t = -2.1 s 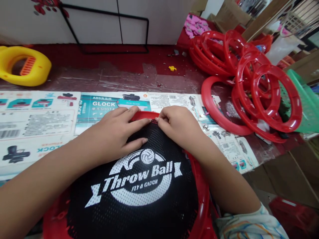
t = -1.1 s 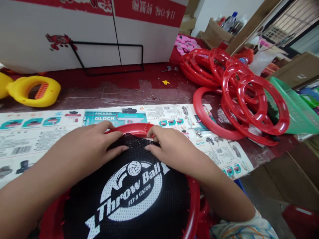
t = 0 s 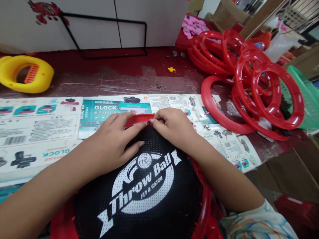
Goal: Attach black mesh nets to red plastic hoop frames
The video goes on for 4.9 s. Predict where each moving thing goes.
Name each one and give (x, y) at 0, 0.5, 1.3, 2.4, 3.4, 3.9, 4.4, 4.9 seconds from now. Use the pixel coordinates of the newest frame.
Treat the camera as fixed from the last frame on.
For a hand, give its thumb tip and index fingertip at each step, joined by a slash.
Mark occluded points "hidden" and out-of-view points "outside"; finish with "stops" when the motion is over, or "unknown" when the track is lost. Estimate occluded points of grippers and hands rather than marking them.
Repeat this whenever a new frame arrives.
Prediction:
left hand: (140, 139)/(144, 122) (141, 139)/(145, 125) (137, 140)/(151, 126) (138, 141)/(151, 124) (143, 141)/(146, 122) (142, 139)/(145, 120) (141, 139)/(145, 122) (141, 140)/(144, 123)
right hand: (154, 119)/(155, 125) (157, 129)/(158, 133) (163, 120)/(162, 125) (162, 123)/(162, 130) (157, 121)/(157, 128) (153, 118)/(153, 125) (151, 119)/(154, 125) (164, 130)/(164, 135)

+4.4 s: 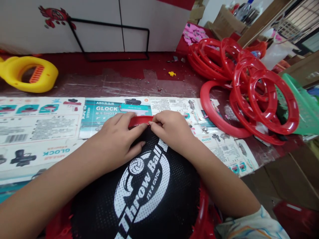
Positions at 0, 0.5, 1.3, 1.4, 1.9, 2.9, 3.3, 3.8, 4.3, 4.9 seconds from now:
black mesh net with Throw Ball logo: (138, 187) (138, 187) (137, 187) (136, 188) (131, 193) (131, 192) stops
glossy red hoop frame with pegs: (132, 191) (132, 190) (130, 189) (130, 190) (125, 195) (125, 194) stops
left hand: (140, 139)/(145, 124) (141, 141)/(143, 124) (138, 143)/(150, 127) (137, 143)/(147, 127) (143, 146)/(145, 122) (142, 145)/(147, 125) (134, 144)/(136, 122) (140, 145)/(145, 126) (139, 144)/(146, 127) (140, 146)/(142, 125)
right hand: (151, 121)/(153, 126) (163, 132)/(163, 136) (165, 123)/(163, 129) (168, 125)/(165, 130) (159, 133)/(161, 136) (158, 124)/(159, 129) (156, 132)/(160, 134) (156, 121)/(158, 126) (158, 125)/(159, 130) (165, 136)/(167, 139)

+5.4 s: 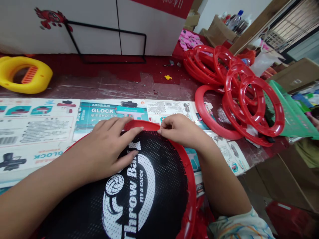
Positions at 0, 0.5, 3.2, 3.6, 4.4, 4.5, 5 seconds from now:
black mesh net with Throw Ball logo: (124, 193) (124, 193) (74, 45) hidden hidden hidden hidden
glossy red hoop frame with pegs: (118, 194) (118, 194) (42, 48) hidden hidden hidden hidden

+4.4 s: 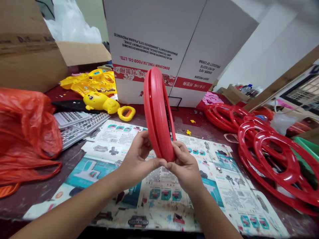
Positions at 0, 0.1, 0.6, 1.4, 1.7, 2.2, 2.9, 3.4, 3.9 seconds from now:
black mesh net with Throw Ball logo: (168, 119) (168, 119) (167, 116) (172, 127) (175, 127) (182, 137) (202, 166) (190, 161) (186, 162)
glossy red hoop frame with pegs: (155, 118) (155, 117) (156, 123) (166, 130) (170, 130) (186, 163) (188, 180) (184, 177) (179, 179)
matte red cover ring: (163, 115) (163, 114) (164, 120) (171, 129) (174, 128) (195, 156) (209, 179) (194, 170) (189, 171)
left hand: (167, 163)/(158, 135) (168, 162)/(158, 135) (167, 171)/(157, 139) (163, 145)/(153, 139) (158, 142)/(151, 136) (148, 160)/(155, 148) (198, 183)/(203, 174) (160, 161)/(170, 160) (158, 169)/(164, 165)
right hand: (164, 162)/(166, 140) (163, 164)/(165, 141) (162, 172)/(163, 142) (152, 162)/(156, 144) (158, 158)/(166, 138) (222, 161)/(224, 145) (203, 184)/(210, 183) (203, 211)/(206, 170) (198, 200)/(200, 174)

